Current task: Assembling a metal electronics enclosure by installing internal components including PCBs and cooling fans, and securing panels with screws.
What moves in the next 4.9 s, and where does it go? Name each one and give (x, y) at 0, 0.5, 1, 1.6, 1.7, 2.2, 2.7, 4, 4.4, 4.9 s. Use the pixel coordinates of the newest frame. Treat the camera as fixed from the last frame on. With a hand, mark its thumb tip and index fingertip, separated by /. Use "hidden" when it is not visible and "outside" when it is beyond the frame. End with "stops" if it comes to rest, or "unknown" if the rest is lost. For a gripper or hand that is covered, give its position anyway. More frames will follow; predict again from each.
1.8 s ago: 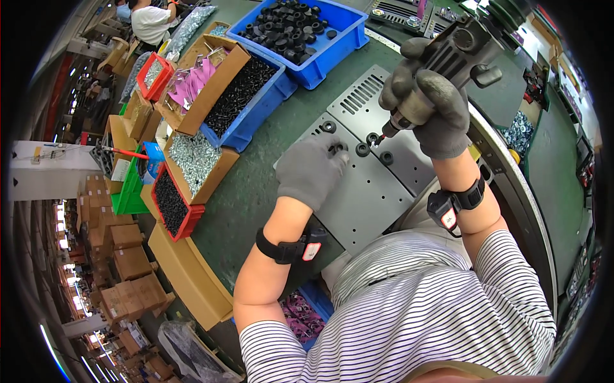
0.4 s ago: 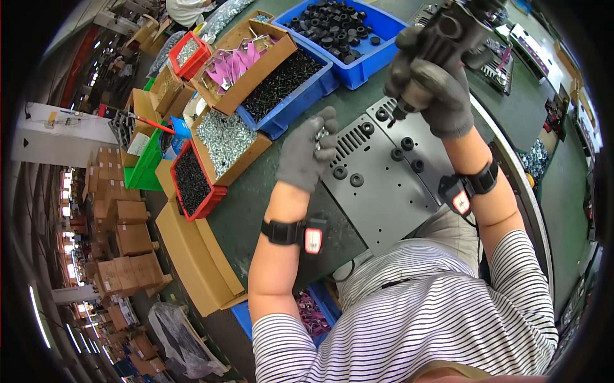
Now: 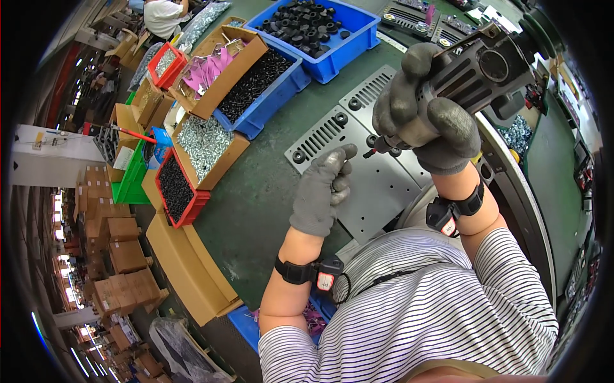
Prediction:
pneumatic screwdriver: (460, 88) (493, 114) (490, 72) (439, 18) (428, 11) (388, 12) (392, 12) (492, 125) (509, 117) (523, 112)
black round rubber foot: (382, 130) (382, 130) (366, 127) (387, 79) (385, 80) (388, 80) (394, 75) stops
handful of small silver screws: (336, 180) (366, 171) hidden hidden hidden hidden (330, 122) (378, 162) (402, 162) (414, 158)
left hand: (334, 153)/(348, 149) (360, 158)/(377, 150) (377, 137)/(368, 129) (385, 80)/(379, 71) (386, 84)/(380, 75) (391, 82)/(381, 77) (333, 97)/(345, 97) (365, 144)/(381, 165) (399, 142)/(413, 163) (403, 135)/(420, 169)
right hand: (435, 110)/(409, 62) (473, 146)/(448, 80) (491, 64)/(459, 50) (421, 15)/(415, 6) (407, 13)/(404, 3) (370, 29)/(371, 20) (375, 29)/(369, 19) (479, 151)/(461, 89) (505, 128)/(480, 71) (532, 118)/(500, 70)

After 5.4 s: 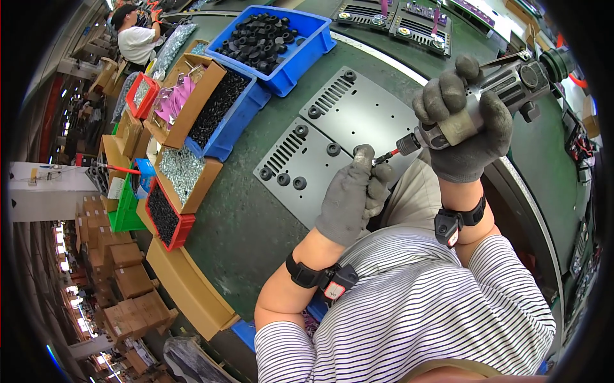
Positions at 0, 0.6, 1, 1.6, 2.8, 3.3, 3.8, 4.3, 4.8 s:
pneumatic screwdriver: (487, 101) (488, 109) (491, 97) (473, 71) (474, 79) (439, 111) (444, 114) (458, 100) (434, 113)
black round rubber foot: (359, 153) (359, 153) (360, 151) (423, 131) hidden hidden hidden hidden hidden
black round rubber foot: (333, 149) (333, 149) (333, 149) (333, 149) (333, 149) (333, 149) (333, 149) (332, 150) (389, 175)
handful of small silver screws: (372, 165) (380, 180) hidden hidden (323, 168) (348, 170) (357, 184) hidden hidden
left hand: (361, 147)/(381, 177) (373, 155)/(385, 182) (361, 159)/(352, 140) (423, 138)/(415, 127) (321, 144)/(333, 141) (336, 166)/(351, 158) (348, 173)/(372, 173) (337, 157)/(327, 139) (393, 182)/(384, 172)
right hand: (497, 105)/(461, 66) (503, 128)/(458, 76) (495, 100)/(470, 71) (449, 82)/(439, 55) (447, 98)/(422, 53) (431, 129)/(396, 64) (460, 126)/(413, 84) (463, 95)/(431, 72) (398, 144)/(391, 109)

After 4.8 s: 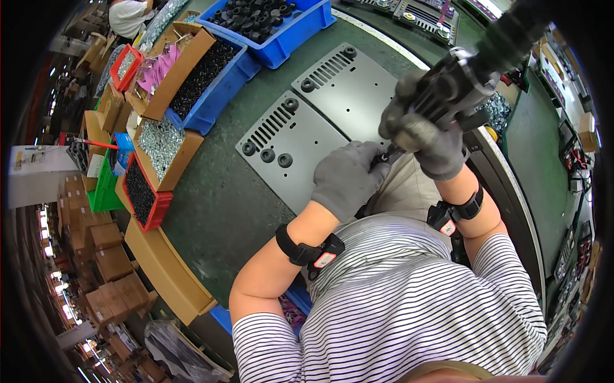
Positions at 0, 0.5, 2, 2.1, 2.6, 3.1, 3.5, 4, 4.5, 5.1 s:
pneumatic screwdriver: (443, 96) (424, 102) (478, 95) (466, 98) (367, 132) (417, 108) (461, 132) (408, 118) (402, 123) (393, 87)
gray vented metal enclosure panel: (357, 94) (358, 89) (341, 95) stops
black round rubber foot: (285, 160) (285, 160) (285, 160) (285, 160) (285, 160) (285, 160) (353, 177) (366, 176) (360, 182) (347, 194)
handful of small silver screws: hidden hidden (302, 178) (304, 177) (307, 187) hidden hidden hidden (315, 166) (289, 171)
left hand: (386, 166)/(376, 155) (389, 163)/(370, 160) (294, 161)/(312, 154) (293, 164)/(312, 158) (294, 177)/(315, 172) (294, 174)/(286, 154) (352, 187)/(349, 167) (370, 184)/(358, 174) (314, 151)/(325, 140) (274, 163)/(286, 142)
right hand: (402, 123)/(395, 86) (381, 148)/(373, 119) (481, 115)/(438, 58) (462, 127)/(417, 50) (361, 177)/(321, 85) (438, 107)/(371, 44) (445, 145)/(434, 83) (359, 169)/(358, 135) (355, 179)/(348, 132) (369, 111)/(325, 58)

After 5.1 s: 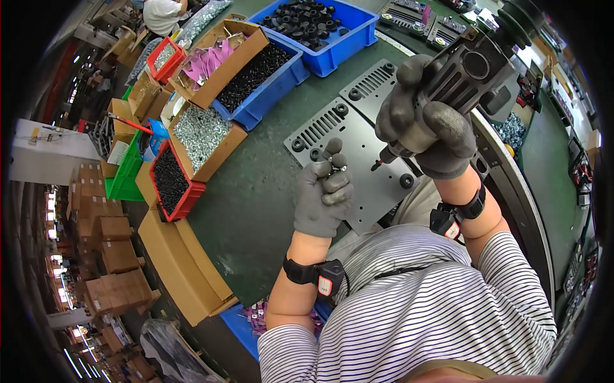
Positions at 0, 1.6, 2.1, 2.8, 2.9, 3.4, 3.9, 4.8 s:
pneumatic screwdriver: (451, 94) (452, 116) (448, 107) (429, 158) (417, 159) (379, 161) (351, 180) (367, 205)
black round rubber foot: (316, 154) (316, 154) (316, 154) (343, 224) (350, 227) hidden hidden hidden
handful of small silver screws: (338, 169) (358, 171) hidden hidden hidden hidden hidden hidden
left hand: (324, 160)/(337, 142) (346, 166)/(361, 159) (352, 176)/(363, 168) (353, 230)/(346, 211) (359, 233)/(350, 215) (369, 229)/(352, 225) (370, 233)/(350, 209) (309, 190)/(311, 163)
right hand: (435, 109)/(401, 67) (438, 140)/(413, 81) (448, 105)/(413, 75) (412, 176)/(386, 141) (391, 189)/(374, 151) (344, 219)/(332, 195) (339, 231)/(317, 204) (365, 236)/(337, 199)

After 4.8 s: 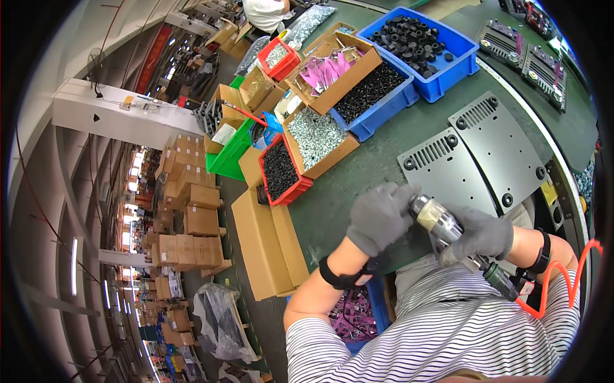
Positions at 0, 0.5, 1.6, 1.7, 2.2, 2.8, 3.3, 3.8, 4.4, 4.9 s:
pneumatic screwdriver: (451, 233) (450, 203) (445, 202) (447, 202) (446, 204) (449, 204) (492, 253) (521, 277) (532, 289) (523, 278)
left hand: (407, 208)/(412, 185) (289, 122)/(291, 124) (266, 173)/(264, 169) (265, 174)/(265, 170) (266, 176)/(270, 170) (273, 172)/(274, 164) (403, 198)/(419, 196) (475, 199)/(482, 203) (494, 208)/(494, 206) (450, 188)/(453, 170)
right hand: (442, 260)/(428, 221) (442, 221)/(432, 199) (444, 225)/(436, 199) (443, 225)/(436, 199) (443, 222)/(438, 201) (444, 220)/(436, 203) (492, 293)/(477, 246) (514, 313)/(509, 268) (524, 317)/(525, 277) (515, 301)/(515, 268)

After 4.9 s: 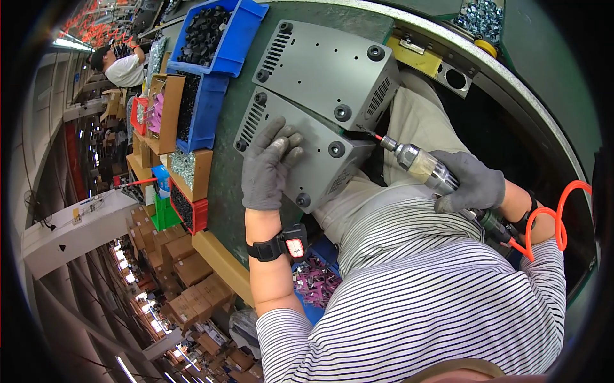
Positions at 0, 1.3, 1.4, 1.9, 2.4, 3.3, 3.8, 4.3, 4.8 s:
pneumatic screwdriver: (438, 178) (442, 174) (449, 178) (362, 194) (343, 196) (361, 171) (381, 186) (373, 182) (364, 184)
gray vented metal enclosure panel: (302, 148) (302, 148) (302, 148) (302, 148) (302, 148) (277, 156) (274, 171) stops
black round rubber foot: (303, 200) (303, 200) (303, 200) (303, 200) (303, 200) (295, 185) hidden hidden hidden
left hand: (281, 142)/(281, 121) (278, 143)/(274, 124) (272, 143)/(270, 125) (256, 164)/(260, 145) (262, 169)/(272, 155) (307, 223)/(291, 226) (273, 157)/(254, 162) stops
right hand: (440, 211)/(422, 171) (446, 209)/(431, 164) (450, 214)/(435, 168) (377, 233)/(345, 188) (359, 235)/(328, 192) (376, 227)/(339, 170) (406, 251)/(362, 181) (390, 240)/(360, 181) (379, 242)/(360, 183)

